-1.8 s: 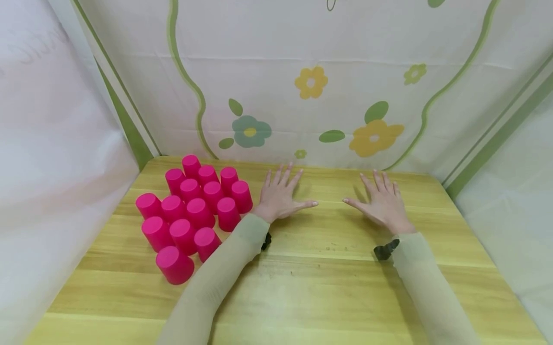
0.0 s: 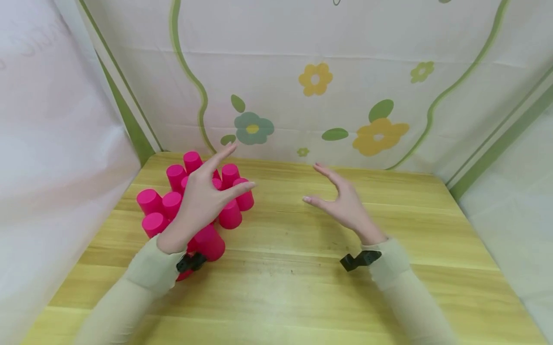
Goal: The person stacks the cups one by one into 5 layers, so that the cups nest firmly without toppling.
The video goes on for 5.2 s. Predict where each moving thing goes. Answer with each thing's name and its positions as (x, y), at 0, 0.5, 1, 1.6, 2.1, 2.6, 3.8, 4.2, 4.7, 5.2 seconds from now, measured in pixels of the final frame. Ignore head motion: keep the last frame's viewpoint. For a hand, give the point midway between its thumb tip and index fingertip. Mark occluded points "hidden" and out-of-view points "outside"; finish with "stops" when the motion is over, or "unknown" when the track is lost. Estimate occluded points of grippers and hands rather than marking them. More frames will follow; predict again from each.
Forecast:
pink plastic cup: (210, 244) (210, 244) (210, 244) (208, 240) (207, 239) (229, 230) (352, 180) (373, 184) (380, 185) (381, 186)
pink plastic cup: (183, 274) (183, 274) (183, 274) (171, 256) (172, 251) (176, 249) (177, 250) (177, 250) (190, 246) (257, 236)
left hand: (244, 163) (207, 187) (183, 231) (173, 250) (173, 249) (173, 246) (172, 251) (172, 250) (186, 244) (257, 236)
right hand: (310, 182) (262, 209) (227, 236) (210, 236) (200, 236) (223, 225) (356, 172) (379, 173) (387, 177) (387, 177)

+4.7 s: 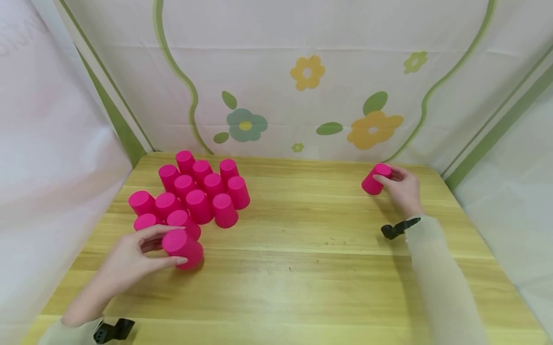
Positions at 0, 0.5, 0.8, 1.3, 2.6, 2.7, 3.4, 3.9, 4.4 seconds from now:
pink plastic cup: (183, 249) (251, 236) (281, 222) (311, 208) (353, 177) (352, 181) (353, 178) stops
left hand: (180, 246) (253, 235) (285, 219) (315, 204) (359, 171) (358, 175) (354, 174) (356, 177) (349, 161)
right hand: (382, 171) (382, 170) (383, 171) (383, 171) (383, 171) (383, 171) (383, 171) (383, 171) (392, 157)

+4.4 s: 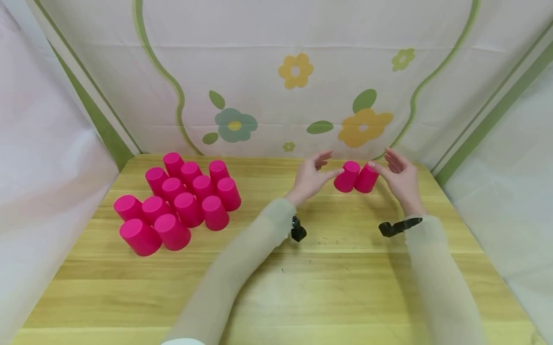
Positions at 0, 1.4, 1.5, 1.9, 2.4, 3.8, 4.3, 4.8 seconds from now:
pink plastic cup: (229, 194) (229, 194) (229, 194) (229, 194) (229, 194) (228, 193) (230, 192) (242, 190)
left hand: (340, 160) (227, 186) (222, 188) (215, 197) (216, 203) (217, 207) stops
right hand: (382, 155) (295, 177) (289, 182) (269, 192) (251, 197) (220, 183) (224, 183) (239, 180)

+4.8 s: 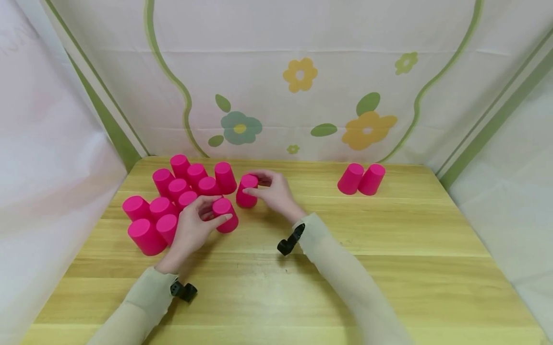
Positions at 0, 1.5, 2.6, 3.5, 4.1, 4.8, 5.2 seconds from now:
pink plastic cup: (247, 191) (304, 186) (336, 159) (330, 176) stops
pink plastic cup: (225, 216) hidden (225, 215) (226, 215) (238, 215) (280, 189) (300, 181)
right hand: (244, 181) (308, 178) (342, 149) (334, 167) stops

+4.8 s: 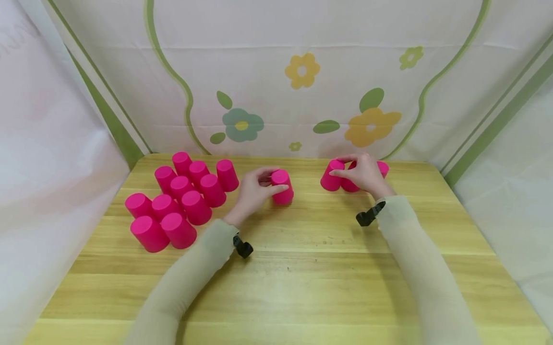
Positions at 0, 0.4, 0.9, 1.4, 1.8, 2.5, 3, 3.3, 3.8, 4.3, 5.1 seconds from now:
pink plastic cup: (282, 187) (301, 179) (311, 175) stops
left hand: (283, 177) (305, 169) (316, 165) (318, 164) (313, 163) (286, 155) (260, 162) (248, 167) (223, 176) (195, 182) (139, 197)
right hand: (335, 167) (335, 167) (334, 167) (334, 167) (335, 167) (334, 167) (334, 167) (335, 161) (317, 160) (282, 177) (227, 216)

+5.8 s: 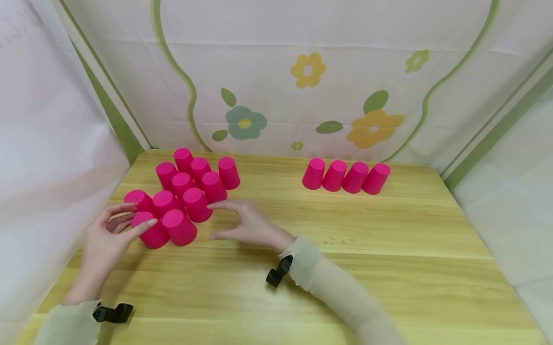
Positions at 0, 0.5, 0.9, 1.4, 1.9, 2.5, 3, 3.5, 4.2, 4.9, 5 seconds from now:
pink plastic cup: (179, 227) (179, 227) (179, 227) (182, 227) (195, 228) (234, 210) (276, 185) (294, 170) stops
left hand: (139, 214) (145, 221) stops
right hand: (206, 224) (187, 224) (172, 223) (167, 223) (183, 224) (229, 205) (274, 178) (292, 161) (292, 164) (245, 176) (236, 181)

